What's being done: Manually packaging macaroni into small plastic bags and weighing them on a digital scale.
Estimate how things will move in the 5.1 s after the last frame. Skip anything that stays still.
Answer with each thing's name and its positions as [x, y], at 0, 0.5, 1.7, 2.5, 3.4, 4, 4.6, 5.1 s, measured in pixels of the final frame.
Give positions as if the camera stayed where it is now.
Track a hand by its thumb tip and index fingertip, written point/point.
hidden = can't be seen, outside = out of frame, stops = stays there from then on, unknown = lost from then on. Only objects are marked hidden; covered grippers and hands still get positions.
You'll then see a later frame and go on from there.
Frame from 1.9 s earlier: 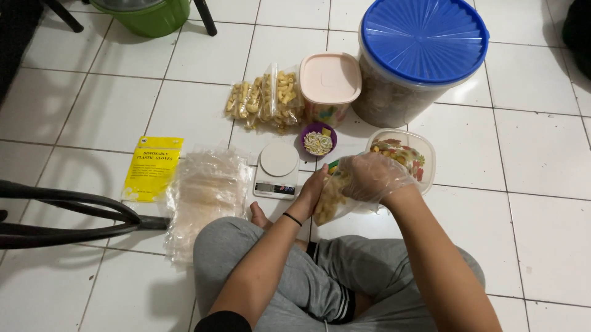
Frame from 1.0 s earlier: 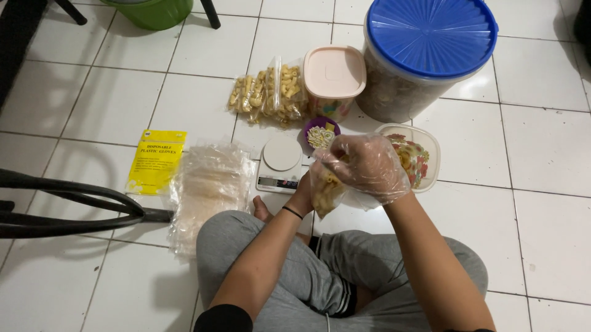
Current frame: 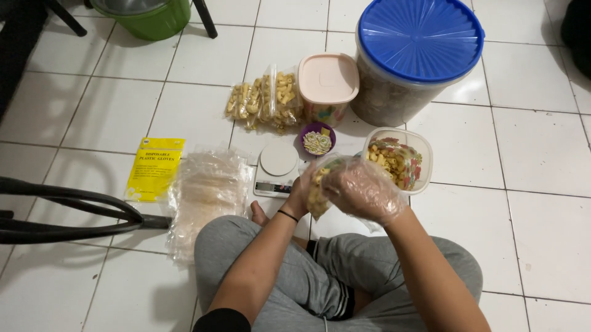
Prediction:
clear plastic bag of macaroni: [320, 189] [314, 186] [319, 173] [316, 188] [326, 189] stops
left hand: [312, 161]/[325, 168] [303, 164]/[314, 166] [298, 163]/[304, 163] [306, 173]/[316, 177] [315, 169]/[327, 178] [315, 169]/[322, 178] [308, 164]/[313, 171] [309, 162]/[317, 169]
right hand: [324, 193]/[331, 190] [363, 190]/[372, 175] [317, 191]/[335, 172] [370, 172]/[381, 158] [371, 185]/[380, 184] [374, 177]/[376, 178] [358, 177]/[354, 168] [334, 188]/[328, 150]

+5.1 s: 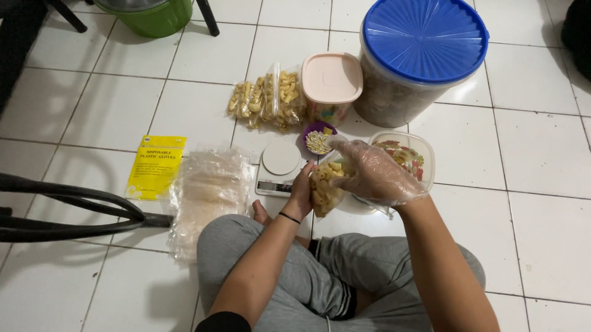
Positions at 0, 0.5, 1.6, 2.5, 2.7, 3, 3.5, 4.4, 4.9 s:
clear plastic bag of macaroni: [327, 185] [306, 163] [277, 152] [283, 153] [283, 154] [302, 173] [371, 197] [383, 200] [372, 204]
left hand: [311, 158]/[319, 166] [280, 155]/[291, 158] [247, 139]/[250, 143] [268, 144]/[268, 144] [274, 145]/[269, 146] [300, 162]/[283, 146] [372, 199]/[368, 183] [380, 178]/[375, 183] [362, 180]/[361, 189]
right hand: [337, 184]/[331, 146] [300, 194]/[347, 127] [288, 135]/[292, 132] [297, 144]/[304, 142] [297, 150]/[299, 150] [325, 170]/[325, 171] [399, 190]/[402, 190] [403, 198]/[403, 196] [394, 200]/[397, 199]

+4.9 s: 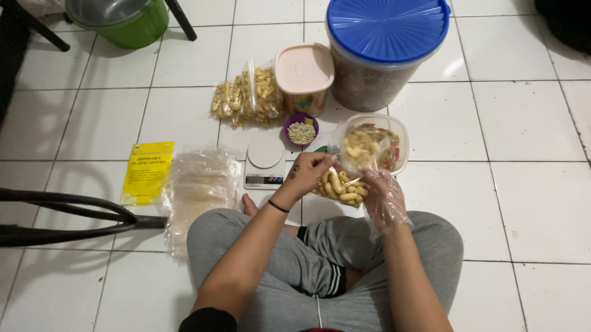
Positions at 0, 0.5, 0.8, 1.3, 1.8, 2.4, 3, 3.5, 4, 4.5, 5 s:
clear plastic bag of macaroni: [347, 179] [343, 186] [338, 179] [292, 162] [266, 148] [264, 150] [264, 148] [267, 150] [302, 166] [337, 185] [358, 174]
left hand: [335, 157]/[337, 166] [341, 157]/[342, 164] [335, 148]/[340, 154] [239, 151]/[243, 152] [247, 141]/[246, 142] [245, 141]/[239, 142] [246, 141]/[240, 141] [250, 145]/[247, 146] [279, 167]/[285, 152] [331, 187]/[328, 182] [354, 168]/[349, 169]
right hand: [367, 173]/[370, 171] [374, 169]/[362, 170] [376, 167]/[365, 167] [310, 146]/[312, 151] [277, 131]/[283, 132] [305, 181]/[305, 174] [291, 161]/[299, 151] [281, 141]/[286, 137] [308, 156]/[306, 157] [360, 165]/[358, 166] [370, 176]/[373, 170]

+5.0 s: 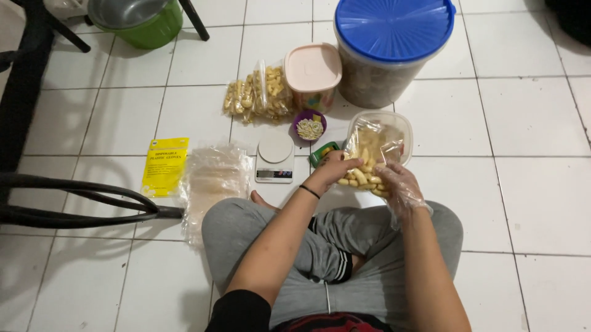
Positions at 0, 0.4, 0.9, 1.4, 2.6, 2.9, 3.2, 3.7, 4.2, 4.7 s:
clear plastic bag of macaroni: [366, 166] [369, 169] [367, 170] [367, 171] [275, 147] [271, 147] [273, 147] [274, 150] [332, 167] [375, 160]
left hand: [362, 161]/[357, 162] [364, 160]/[357, 167] [372, 158]/[356, 160] [363, 152]/[360, 158] [254, 139]/[256, 140] [249, 137]/[253, 139] [252, 136]/[255, 139] [261, 140]/[257, 142] [327, 171]/[321, 154] [369, 159]/[364, 162]
right hand: [378, 167]/[380, 162] [377, 171]/[378, 169] [374, 167]/[376, 169] [388, 158]/[381, 167] [288, 135]/[291, 132] [292, 137]/[302, 128] [297, 137]/[307, 127] [289, 141]/[290, 143] [354, 144]/[354, 146] [384, 164]/[392, 156]

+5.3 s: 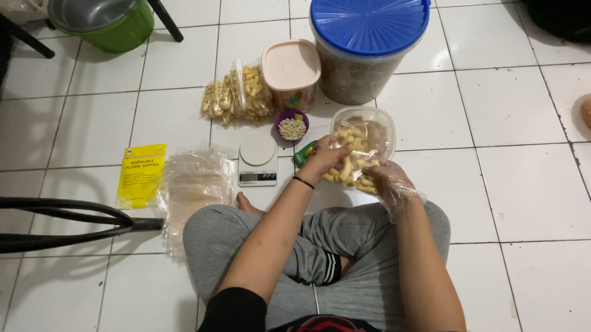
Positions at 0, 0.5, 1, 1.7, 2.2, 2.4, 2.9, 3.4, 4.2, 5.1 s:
clear plastic bag of macaroni: [356, 164] [356, 166] [332, 168] [272, 175] [253, 152] [250, 144] [254, 138] [257, 140] [266, 170] [327, 167]
left hand: [351, 150]/[344, 144] [348, 145]/[343, 151] [320, 145]/[321, 137] [249, 139]/[256, 150] [218, 137]/[225, 141] [222, 138]/[227, 142] [228, 138]/[231, 139] [235, 139]/[237, 140] [265, 160]/[270, 167] [315, 147]/[314, 147]
right hand: [365, 168]/[367, 161] [370, 165]/[368, 158] [357, 159]/[352, 160] [282, 171]/[282, 169] [265, 142]/[268, 140] [259, 133]/[266, 131] [282, 138]/[293, 129] [280, 139]/[289, 125] [273, 186]/[271, 182] [341, 168]/[338, 162]

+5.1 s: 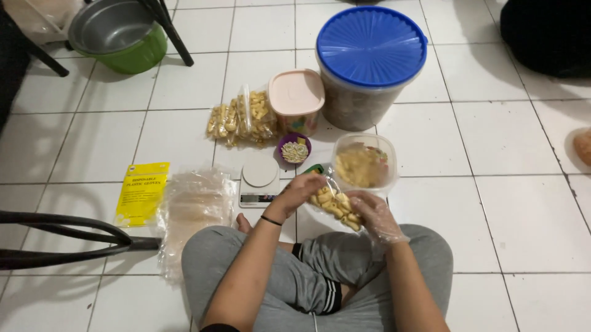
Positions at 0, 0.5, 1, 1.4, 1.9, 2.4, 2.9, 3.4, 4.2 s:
clear plastic bag of macaroni: [338, 198] [360, 197] [363, 192] [362, 197] [364, 201] [360, 201] [358, 204] [330, 202] [260, 173]
left hand: [328, 178]/[326, 178] [354, 195]/[344, 189] [358, 184]/[347, 182] [358, 186]/[352, 188] [360, 180]/[360, 180] [352, 179]/[354, 177] [346, 184]/[348, 187] [317, 196]/[322, 194] [241, 167]/[243, 166]
right hand: [352, 199]/[348, 193] [365, 200]/[370, 192] [376, 189]/[381, 189] [377, 192]/[376, 195] [384, 193]/[381, 198] [382, 192]/[377, 195] [385, 190]/[380, 194] [346, 195]/[347, 190] [272, 162]/[275, 163]

